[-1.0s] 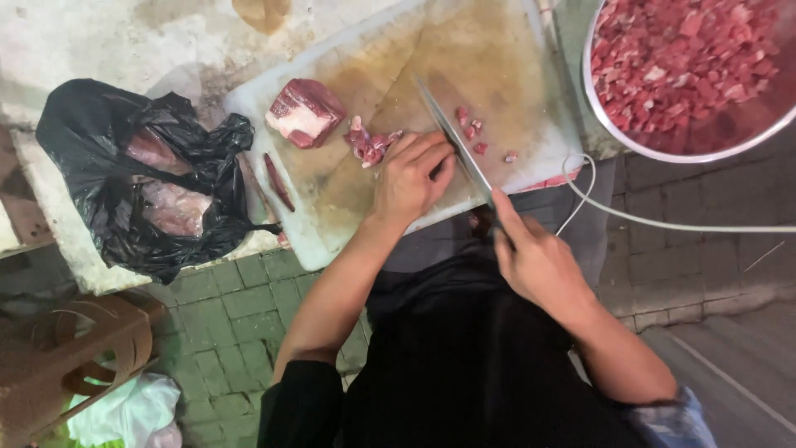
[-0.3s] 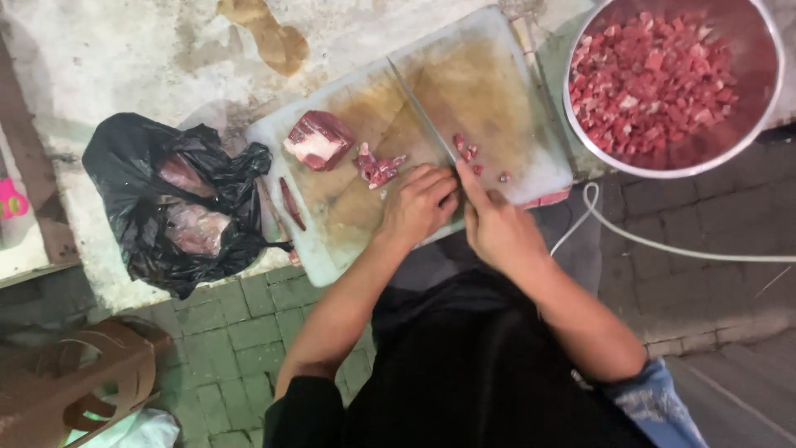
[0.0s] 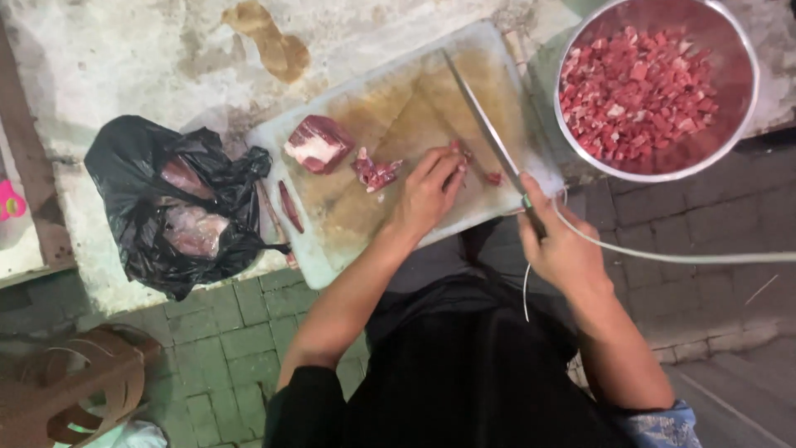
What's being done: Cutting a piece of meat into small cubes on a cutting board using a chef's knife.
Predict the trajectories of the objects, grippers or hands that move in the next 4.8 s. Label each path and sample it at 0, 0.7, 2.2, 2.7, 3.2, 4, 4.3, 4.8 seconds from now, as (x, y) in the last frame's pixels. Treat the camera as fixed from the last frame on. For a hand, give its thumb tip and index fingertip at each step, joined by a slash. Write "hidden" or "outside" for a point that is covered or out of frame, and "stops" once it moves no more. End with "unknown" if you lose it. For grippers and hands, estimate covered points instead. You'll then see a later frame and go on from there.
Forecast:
chef's knife: (501, 152) (523, 190) (481, 188) (490, 197) (522, 189) (509, 198) (500, 192) (491, 193)
small bunch of diced meat cubes: (465, 153) (475, 171) hidden hidden hidden hidden hidden hidden
small strip of raw meat: (387, 171) (387, 171) (387, 171) (392, 165) (464, 164) (466, 159) stops
left hand: (461, 166)/(467, 161) (477, 186)/(481, 149) (396, 143)/(392, 132) (393, 175)/(388, 167) (469, 174)/(472, 147) (470, 165)/(471, 145) (473, 158)/(475, 156) (465, 161)/(470, 158)
right hand: (521, 221)/(519, 182) (540, 244)/(544, 219) (507, 251)/(510, 221) (513, 263)/(515, 234) (537, 255)/(543, 227) (528, 260)/(535, 228) (528, 256)/(528, 224) (529, 264)/(522, 235)

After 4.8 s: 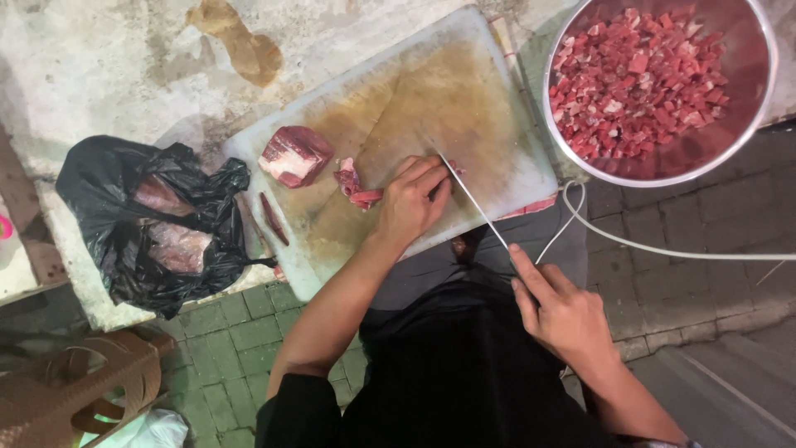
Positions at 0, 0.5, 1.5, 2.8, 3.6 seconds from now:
chef's knife: (478, 208) (471, 193) (461, 186) (442, 147) (510, 171)
small strip of raw meat: (450, 169) (448, 176) (444, 189) (447, 180) (463, 153)
left hand: (449, 176)/(454, 172) (447, 174)/(449, 174) (443, 183)/(445, 181) (443, 176)/(446, 171) (462, 154)/(464, 144)
right hand: (519, 283)/(510, 253) (510, 261)/(500, 229) (497, 250)/(490, 216) (477, 212)/(470, 183) (522, 232)/(531, 198)

